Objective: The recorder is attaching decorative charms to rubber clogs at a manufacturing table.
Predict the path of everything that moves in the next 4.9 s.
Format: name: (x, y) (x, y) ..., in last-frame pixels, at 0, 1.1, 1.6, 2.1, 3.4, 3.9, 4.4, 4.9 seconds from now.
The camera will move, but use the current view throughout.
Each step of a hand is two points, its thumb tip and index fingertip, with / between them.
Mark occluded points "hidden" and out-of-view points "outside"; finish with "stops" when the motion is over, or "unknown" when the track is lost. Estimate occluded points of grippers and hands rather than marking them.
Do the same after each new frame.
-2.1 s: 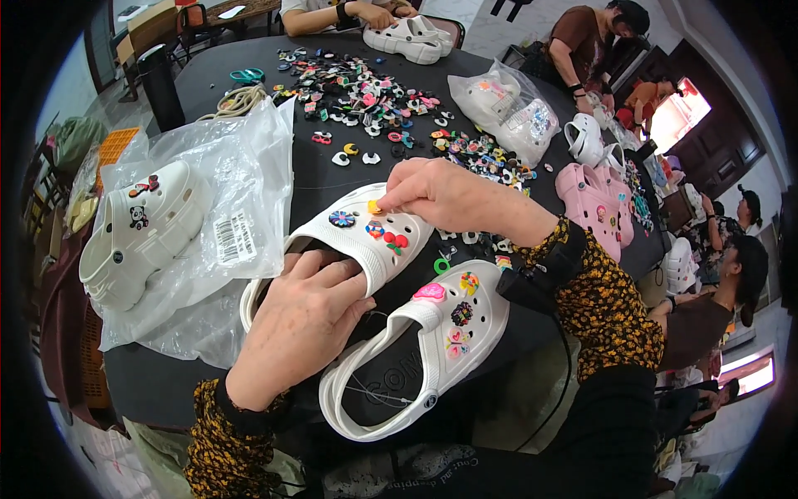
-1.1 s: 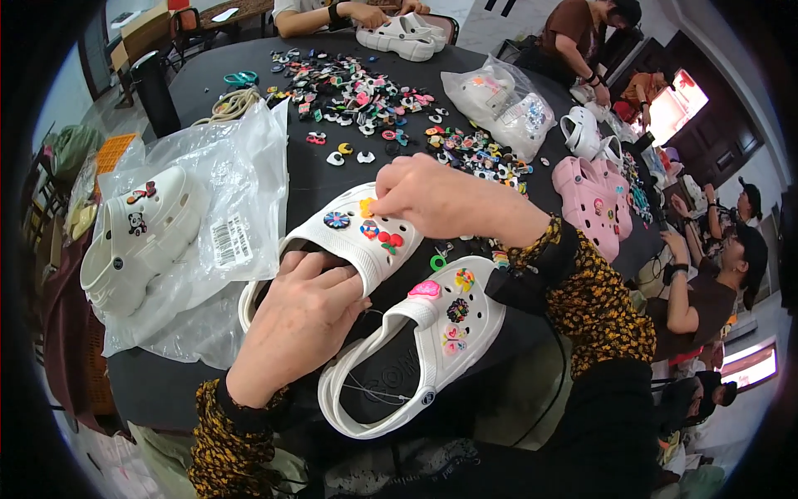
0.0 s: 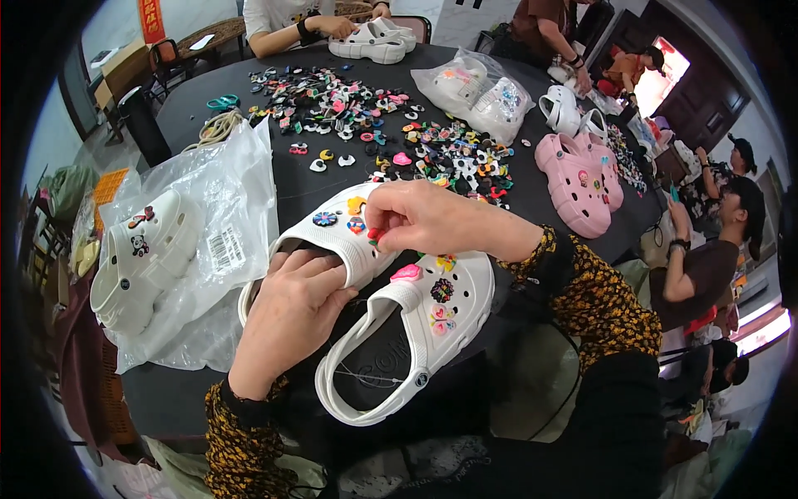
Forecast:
white clog with moon and cherry charms: (330, 242) (332, 248) (333, 245) (338, 243) (316, 228) (316, 227) (320, 222) (324, 226)
yellow moon charm: (355, 205) (354, 196) (353, 194) (352, 192) (327, 171) stops
red cherry charm: (374, 240) (368, 232) (378, 233) hidden (350, 229) (357, 231) stops
left hand: (347, 293)/(342, 284) (339, 243)/(336, 265) (356, 248)/(355, 270) (328, 238)/(346, 237) (322, 229)/(337, 235) (329, 237)/(342, 240) (330, 239)/(338, 260) (341, 249)/(338, 275)
right hand: (382, 245)/(378, 229) (371, 235)/(371, 220) (385, 253)/(375, 232) (370, 245)/(371, 225) (365, 228)/(365, 219) (371, 228)/(368, 220) (367, 232)/(372, 223) (368, 236)/(370, 208)

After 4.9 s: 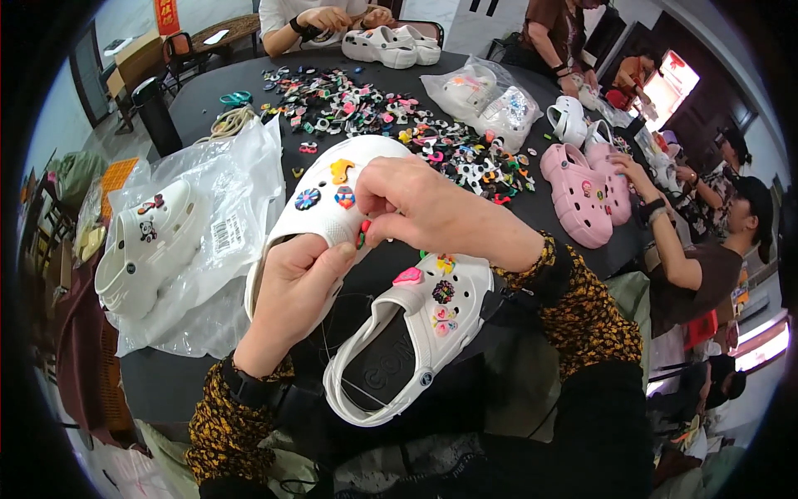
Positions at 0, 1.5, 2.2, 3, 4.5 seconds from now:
white clog with moon and cherry charms: (330, 222) (310, 213) (310, 216) (306, 214) (301, 216)
yellow moon charm: (340, 171) (313, 161) (311, 163) (306, 161) (297, 160)
red cherry charm: (364, 231) (336, 218) (334, 226) (333, 199) (330, 205)
left hand: (345, 245)/(342, 271) (301, 221)/(315, 232) (303, 220)/(317, 230) (302, 217)/(312, 241) (312, 219)/(319, 252)
right hand: (372, 235)/(375, 207) (353, 218)/(350, 211) (354, 230)/(350, 221) (351, 207)/(343, 190) (367, 238)/(341, 218)

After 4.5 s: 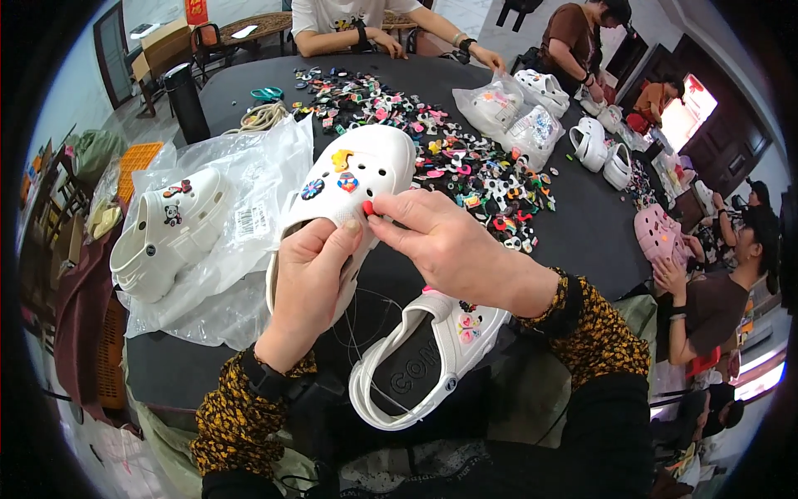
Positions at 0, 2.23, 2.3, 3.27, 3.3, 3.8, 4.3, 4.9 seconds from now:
white clog with moon and cherry charms: (339, 215) (334, 209) (333, 211) (350, 223) (354, 225) (407, 249) (381, 265) (400, 240)
yellow moon charm: (340, 160) (335, 158) (335, 159) (357, 170) (363, 172) (426, 203) stops
red cherry charm: (369, 207) (361, 207) (360, 209) (382, 223) (385, 226) (430, 247) hidden hidden
left hand: (350, 219)/(353, 252) (339, 216)/(346, 242) (337, 220)/(344, 245) (356, 231)/(357, 257) (360, 235)/(359, 259) (333, 224)/(346, 223) (267, 187)/(286, 188) (270, 188)/(287, 191)
right hand: (403, 243)/(380, 220) (403, 234)/(372, 214) (402, 234)/(369, 217) (460, 209)/(439, 199) (462, 211)/(442, 202) (466, 224)/(449, 215) (416, 257)/(403, 233) (409, 305)/(386, 278)

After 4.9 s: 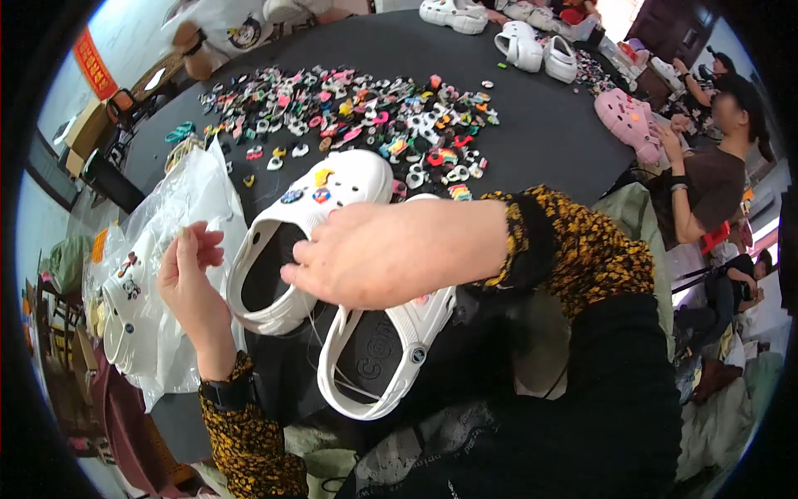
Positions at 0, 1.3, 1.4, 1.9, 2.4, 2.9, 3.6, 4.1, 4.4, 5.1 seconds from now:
white clog with moon and cherry charms: (305, 227) (543, 66) (536, 58) hidden hidden hidden (566, 85) stops
white clog with pink heart and butterfly charms: (389, 318) (548, 105) (549, 98) (555, 111) stops
left hand: (184, 232)/(203, 225) (243, 223)/(259, 221) (249, 222)/(264, 222) (254, 207)/(262, 219) (188, 490)/(206, 483) outside (186, 319)/(195, 326) (223, 325)/(230, 330) (234, 325)/(240, 329) (292, 243)/(295, 249)
right hand: (345, 287)/(313, 269) (570, 65)/(558, 54) (538, 70)/(525, 57) (361, 241)/(335, 240) (360, 237)/(337, 237) (370, 229)/(340, 228) (338, 255)/(340, 246) (340, 253)/(335, 245) (372, 237)/(362, 229) (409, 217)/(399, 210)

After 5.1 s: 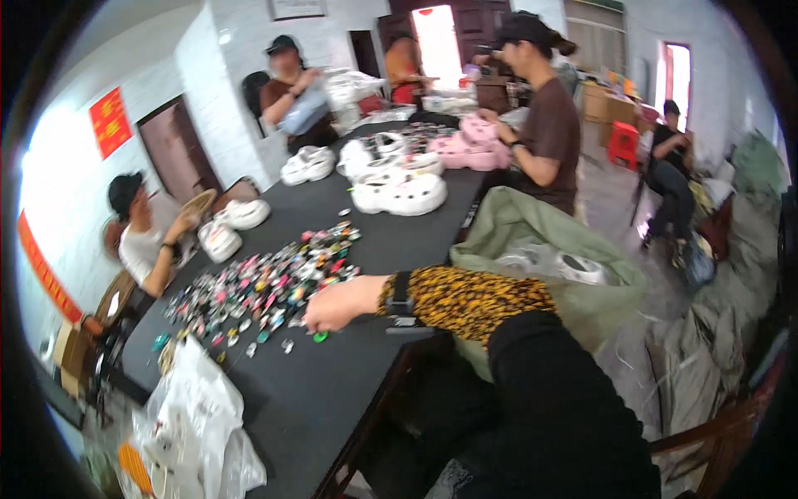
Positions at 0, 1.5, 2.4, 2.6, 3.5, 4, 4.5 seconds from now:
left hand: (280, 394)/(285, 398) (379, 370)/(384, 374) outside outside outside unknown
right hand: (326, 327)/(320, 327) (330, 335)/(322, 330) (346, 289)/(324, 292) (351, 285)/(328, 288) (348, 283)/(327, 287) (347, 290)/(326, 291) (342, 309)/(319, 306)

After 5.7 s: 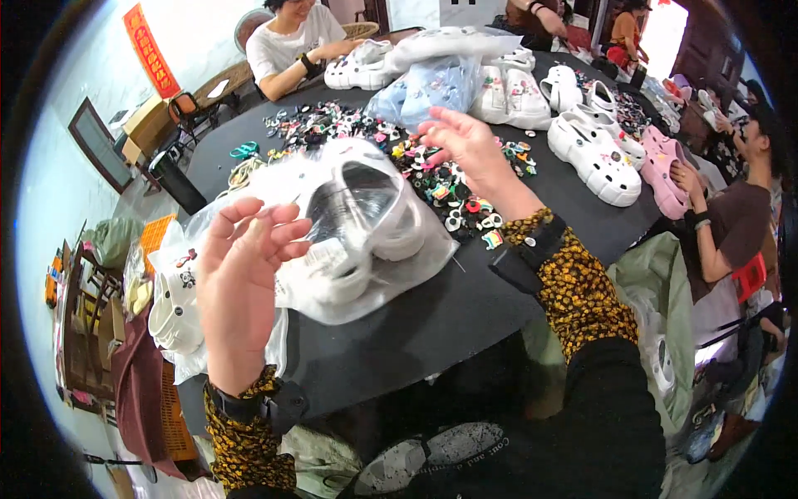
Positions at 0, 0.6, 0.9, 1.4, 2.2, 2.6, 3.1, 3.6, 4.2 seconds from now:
pair of white clogs in a clear plastic bag: (355, 231) (365, 200) (361, 197) (349, 205) (369, 211) (360, 231) (382, 228) (382, 237) (378, 226)
left hand: (261, 224)/(264, 208) (303, 263)/(299, 259) (325, 278)/(320, 284) (353, 293)/(347, 274) (301, 196)/(299, 186) (258, 173)/(274, 182) (264, 171)/(271, 190) (245, 194)/(249, 213) (277, 176)/(278, 180)
right hand: (430, 131)/(424, 117) (420, 298)/(400, 288) (410, 227)/(397, 210) (412, 226)/(409, 210) (392, 216)/(400, 206) (424, 227)/(405, 212) (459, 205)/(432, 191) (447, 218)/(444, 214) (426, 250)/(395, 225)

